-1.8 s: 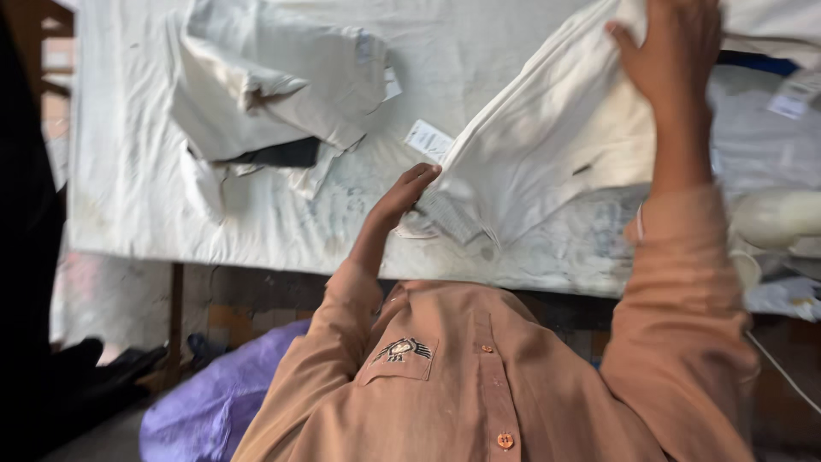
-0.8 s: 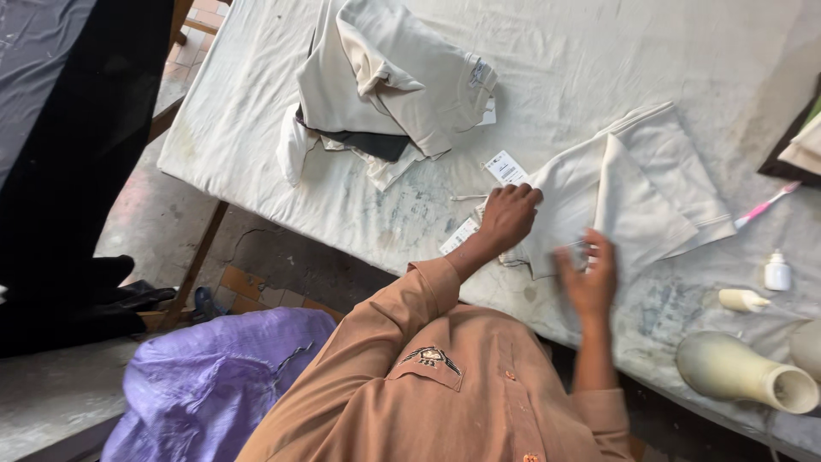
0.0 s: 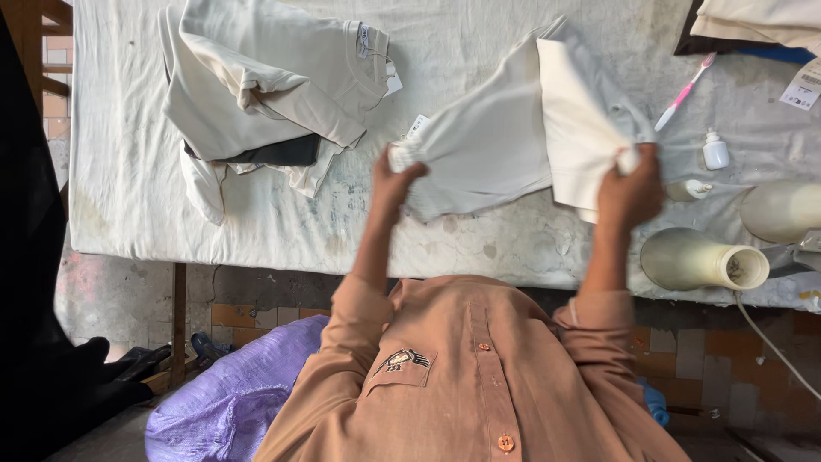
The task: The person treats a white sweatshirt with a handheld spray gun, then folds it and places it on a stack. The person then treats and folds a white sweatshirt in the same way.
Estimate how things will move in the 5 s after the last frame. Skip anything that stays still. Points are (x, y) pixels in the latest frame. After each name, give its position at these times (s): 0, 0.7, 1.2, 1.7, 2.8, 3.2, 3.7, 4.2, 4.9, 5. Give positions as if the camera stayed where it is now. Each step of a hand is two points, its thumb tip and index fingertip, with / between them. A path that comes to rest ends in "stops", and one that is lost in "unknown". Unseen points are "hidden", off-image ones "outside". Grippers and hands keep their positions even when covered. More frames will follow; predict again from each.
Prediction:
white sweatpants: (539, 135) (555, 130) (544, 142) (570, 145) (563, 133) (519, 154) (513, 136) (521, 131) (520, 131) (521, 142)
left hand: (424, 167)/(405, 144) (441, 35)/outside (511, 267)/(535, 231) (468, 58)/(459, 57) (488, 52)/(454, 43) (453, 0)/(452, 10) (462, 82)/(446, 99) (437, 223)/(450, 198) (563, 179)/(573, 200) (561, 163)/(581, 185)
right hand: (618, 148)/(642, 142) (658, 299)/(681, 298) (581, 305)/(581, 295) (716, 307)/(710, 271) (528, 273)/(561, 272) (514, 314)/(518, 310) (530, 357)/(534, 349) (498, 291)/(507, 297) (630, 248)/(611, 262) (636, 270)/(613, 285)

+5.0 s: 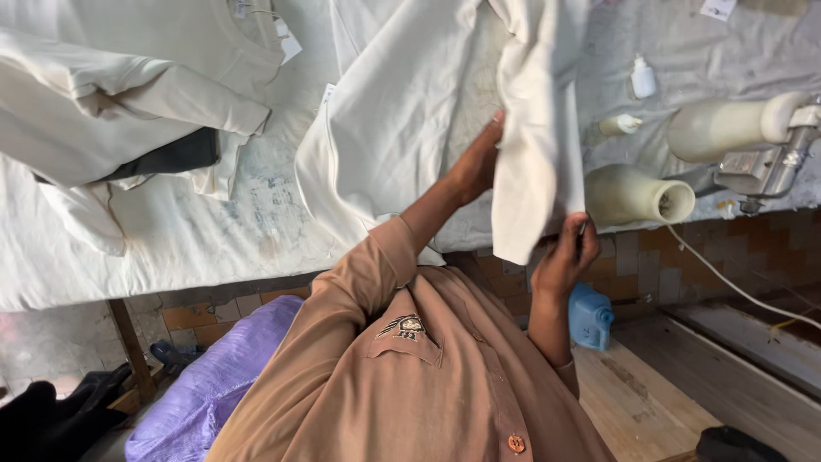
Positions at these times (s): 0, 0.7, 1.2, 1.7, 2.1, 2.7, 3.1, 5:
white sweatpants: (449, 96) (483, 149) (478, 134) (470, 117) (440, 111) (427, 134) (439, 144) (418, 89)
left hand: (493, 116)/(517, 130) (486, 237)/(484, 230) (482, 240)/(480, 237) (486, 114)/(455, 103) (404, 118)/(391, 123) (490, 258)/(504, 237) (520, 281)/(531, 257) (571, 27)/outside
right hand: (577, 217)/(557, 234) (653, 294)/(641, 282) (613, 275)/(596, 264) (557, 204)/(576, 194) (536, 139)/(544, 143) (526, 253)/(548, 250) (557, 261)/(555, 245) unknown

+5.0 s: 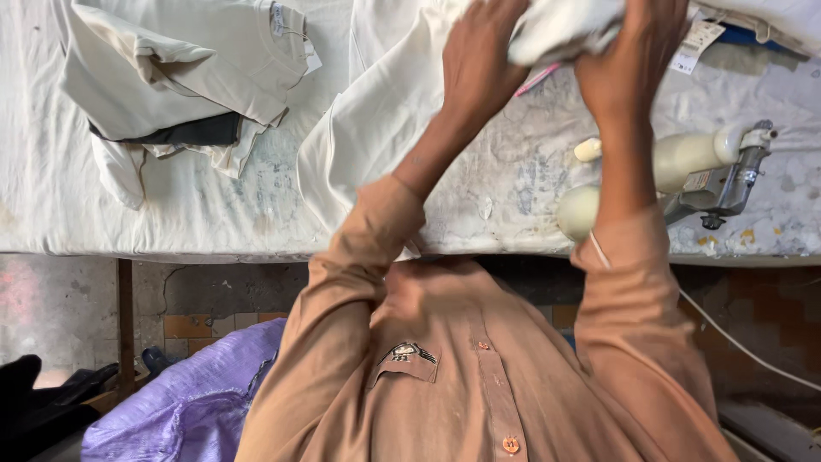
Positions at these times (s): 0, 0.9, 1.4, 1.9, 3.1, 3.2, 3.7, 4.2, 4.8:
white sweatpants: (404, 90) (421, 101) (435, 102) (424, 123) (422, 132) (423, 137) (429, 132) (428, 130) (424, 126)
cream open-necked plastic bottle: (580, 212) (520, 194) hidden hidden hidden hidden hidden hidden hidden
left hand: (532, 47)/(519, 15) (525, 140)/(520, 105) (517, 211)/(526, 159) (466, 245)/(474, 226) (489, 222)/(462, 217) (487, 222)/(460, 218) (494, 216)/(472, 220) (489, 227)/(486, 222) (499, 205)/(453, 159)

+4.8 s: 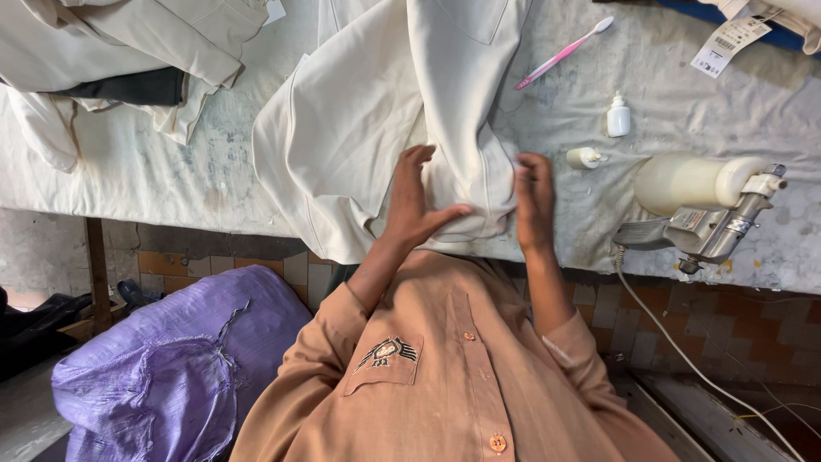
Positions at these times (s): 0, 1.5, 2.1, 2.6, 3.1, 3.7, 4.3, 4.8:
left hand: (472, 211)/(429, 151) (508, 202)/(497, 164) (511, 200)/(500, 163) (512, 204)/(500, 164) stops
right hand: (529, 176)/(527, 174) (495, 193)/(501, 190) (494, 195)/(502, 195) (494, 193)/(500, 191) (501, 193)/(506, 189) (494, 194)/(501, 183) (500, 195)/(505, 188) (496, 193)/(503, 193)

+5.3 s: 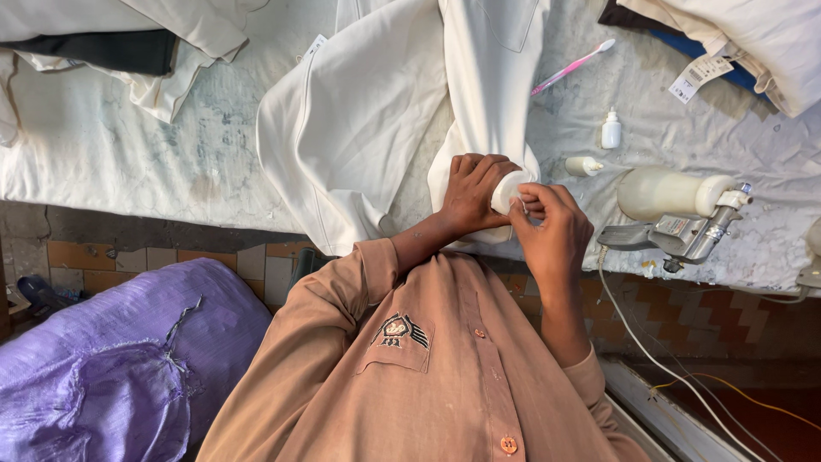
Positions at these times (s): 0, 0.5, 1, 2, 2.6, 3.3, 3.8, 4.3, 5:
white sweatpants: (410, 103) (410, 99) (412, 95) (428, 95) (440, 95) (424, 65) (411, 56) (439, 68) (438, 75)
handheld spray gun with tank: (680, 213) (680, 213) (680, 213) (680, 213) (680, 213) (680, 213) (680, 213) (680, 213) (676, 240)
left hand: (519, 205)/(515, 166) (522, 209)/(514, 167) (519, 214)/(514, 167) (492, 211)/(470, 143) (492, 227)/(460, 142) (500, 200)/(505, 154) (527, 148)/(529, 103) (518, 153)/(524, 111) (520, 159)/(535, 119)
right hand: (513, 202)/(521, 194) (509, 195)/(520, 196) (547, 229)/(548, 233) (495, 207)/(512, 208) (483, 209)/(503, 208) (469, 203)/(507, 161) (489, 163)/(512, 149) (613, 234)/(663, 253) (622, 243)/(639, 238)

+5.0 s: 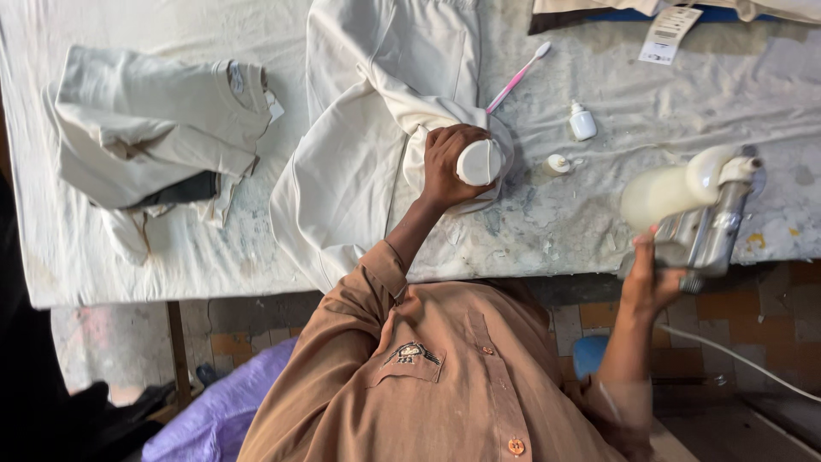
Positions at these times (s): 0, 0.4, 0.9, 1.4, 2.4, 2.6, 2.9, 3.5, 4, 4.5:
white sweatpants: (385, 135) (386, 125) (383, 129) (382, 127) (379, 118) (380, 117) (380, 124) (381, 116) stops
handheld spray gun with tank: (693, 212) (534, 306) (504, 310) (507, 311) (557, 258) (560, 242) (565, 234) (516, 303) (520, 305) (522, 308)
left hand: (492, 178)/(483, 139) (492, 180)/(490, 137) (495, 181)/(494, 135) (491, 179)/(492, 133) (484, 155)/(476, 109) (484, 156)/(476, 112) (486, 158)/(477, 113) (497, 167)/(495, 122) (492, 161)/(495, 116) (491, 157)/(492, 112)
right hand: (645, 232)/(669, 222) (519, 327)/(534, 314) (487, 332)/(510, 319) (488, 331)/(502, 322) (535, 268)/(550, 264) (536, 254)/(547, 248) (539, 246)/(551, 239) (508, 323)/(510, 326) (500, 322)/(508, 327) (500, 328)/(513, 329)

